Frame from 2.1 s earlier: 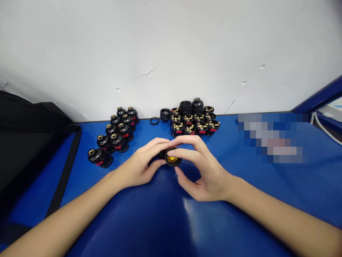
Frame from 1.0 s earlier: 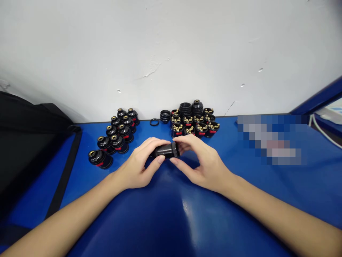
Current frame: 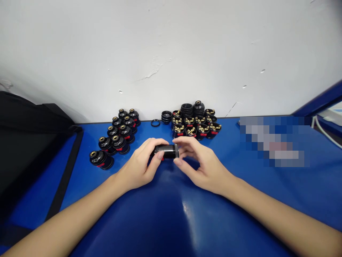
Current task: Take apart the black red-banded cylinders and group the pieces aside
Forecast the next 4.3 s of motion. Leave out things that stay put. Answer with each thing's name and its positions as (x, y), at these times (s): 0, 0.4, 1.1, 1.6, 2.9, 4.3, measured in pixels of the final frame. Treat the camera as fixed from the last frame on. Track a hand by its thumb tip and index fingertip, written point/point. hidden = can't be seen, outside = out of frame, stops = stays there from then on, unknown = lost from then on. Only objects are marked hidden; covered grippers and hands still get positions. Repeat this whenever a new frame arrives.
black red-banded socket body: (167, 151) (167, 151) (165, 152) (165, 153) (156, 154) (157, 148)
black threaded ring: (176, 151) (176, 151) (174, 154) (174, 154) (154, 121) (155, 120)
black domed end cap: (157, 151) (155, 151) (150, 151) (150, 151) (141, 151) (142, 147)
left hand: (163, 153)/(169, 146) (162, 150)/(167, 147) (158, 146)/(163, 150) (157, 145)/(162, 150) (147, 143)/(153, 152) (149, 139)/(154, 142)
right hand: (174, 161)/(173, 143) (175, 158)/(172, 144) (175, 162)/(170, 149) (176, 161)/(173, 150) (154, 120)/(155, 118) (152, 134)/(154, 136)

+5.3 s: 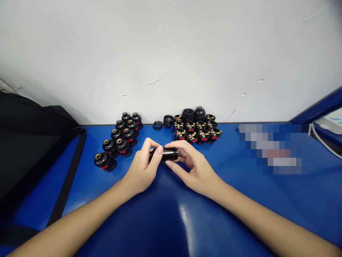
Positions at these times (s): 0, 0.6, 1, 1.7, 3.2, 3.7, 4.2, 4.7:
black red-banded socket body: (169, 154) (173, 156) (172, 155) (170, 158) (172, 157) (172, 157) (170, 152) (160, 146)
black domed end cap: (154, 153) (158, 154) (156, 155) (156, 151) (171, 116) stops
left hand: (162, 147)/(160, 153) (167, 152)/(165, 151) (164, 151)/(163, 151) (163, 150)/(162, 146) (173, 119)/(170, 120) (174, 121)/(168, 117) (161, 147)/(167, 143) (160, 148)/(160, 143)
right hand: (168, 162)/(165, 148) (170, 158)/(168, 149) (170, 162)/(171, 150) (169, 164)/(182, 165) (171, 163)/(174, 150) (170, 163)/(174, 150) (170, 161)/(176, 149) (171, 162)/(170, 156)

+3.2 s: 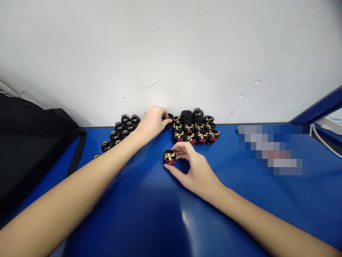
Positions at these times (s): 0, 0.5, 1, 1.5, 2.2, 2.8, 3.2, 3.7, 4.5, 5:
black red-banded socket body: (169, 158) (169, 158) (167, 154) (157, 147) (149, 124) stops
black red-banded socket body: (121, 149) (121, 149) (121, 149) hidden hidden hidden (154, 151) (166, 155) stops
black threaded ring: hidden hidden hidden hidden hidden hidden (159, 155) (174, 155) stops
black domed end cap: (118, 144) (118, 144) (118, 144) (118, 144) hidden hidden (150, 146) (154, 155) stops
left hand: (171, 120)/(168, 122) (172, 122)/(167, 118) (159, 148)/(165, 144) (158, 150)/(158, 144) (150, 125)/(149, 118) (130, 148)/(133, 147) (156, 154)/(164, 147) (164, 162)/(163, 148) (162, 154)/(162, 157) (163, 157)/(162, 156)
right hand: (168, 165)/(172, 151) (168, 165)/(171, 151) (168, 163)/(173, 150) (169, 163)/(167, 157) (168, 164)/(168, 159) (169, 163)/(168, 159) (168, 161)/(170, 152) (169, 156)/(170, 152) (167, 168)/(166, 154) (171, 164)/(168, 148)

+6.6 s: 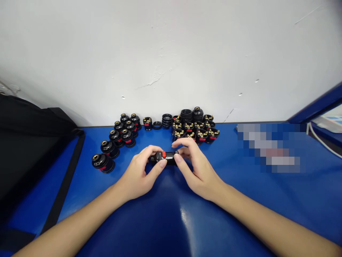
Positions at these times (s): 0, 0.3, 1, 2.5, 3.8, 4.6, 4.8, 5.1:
black red-banded socket body: (168, 157) (167, 155) (166, 154) (167, 153) (162, 153) (155, 152) stops
black threaded ring: (177, 157) (176, 154) (174, 153) (176, 153) (172, 154) (162, 122) (156, 123) (155, 123)
black domed end cap: (157, 158) (156, 156) (154, 155) (156, 153) (147, 153) (141, 152) stops
left hand: (165, 160)/(165, 157) (165, 157)/(164, 154) (162, 155)/(162, 153) (162, 157)/(164, 150) (154, 147)/(157, 152) (147, 147)/(149, 151) stops
right hand: (175, 157)/(172, 146) (174, 161)/(172, 147) (174, 160)/(172, 145) (174, 153)/(171, 148) (170, 161)/(172, 148) (160, 129)/(161, 128) (158, 125)/(160, 125) (157, 122)/(159, 123)

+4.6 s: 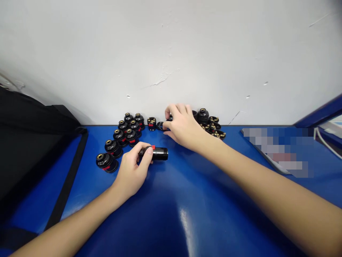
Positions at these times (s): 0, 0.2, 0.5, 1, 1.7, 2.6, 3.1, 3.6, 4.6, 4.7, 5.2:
black red-banded socket body: (160, 153) (160, 154) (160, 155) (162, 153) (174, 160) (171, 164) (168, 166) (168, 161) (174, 158) (173, 162) (174, 165)
black threaded ring: (167, 123) (160, 124) stops
black domed end cap: (145, 153) (145, 153) (145, 153) (147, 152) (159, 159) (156, 163) (154, 161) (152, 158) (153, 143) (152, 140) (163, 113)
left hand: (152, 148)/(154, 152) (152, 147)/(154, 152) (153, 148)/(155, 153) (153, 149)/(155, 151) (167, 160)/(165, 159) (162, 155)/(159, 163) (156, 148)/(154, 163) (159, 147)/(156, 158) (159, 147)/(150, 147) (159, 146)/(149, 145) (166, 117)/(164, 107)
right hand: (165, 130)/(166, 129) (163, 125)/(165, 125) (162, 123)/(163, 123) (157, 126)/(158, 125) (172, 158)/(173, 162) (169, 165)/(171, 170) (170, 173)/(168, 168) (171, 171)/(172, 159) (178, 158)/(183, 159) (178, 157)/(179, 155) (171, 178)/(168, 158)

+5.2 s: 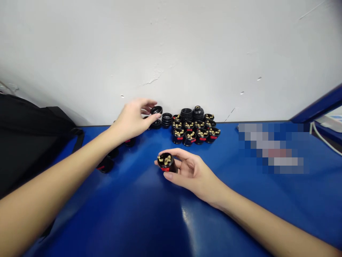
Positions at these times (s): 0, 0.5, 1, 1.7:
black red-banded socket body: (167, 163) (167, 166) (165, 165) (162, 157)
black domed end cap: (157, 111) (168, 115) stops
left hand: (160, 116)/(158, 105) (169, 118)/(170, 117) (171, 117)/(170, 114) (163, 164)/(167, 152)
right hand: (164, 176)/(161, 156) (163, 177)/(160, 159) (163, 173)/(162, 155) (169, 162)/(170, 155)

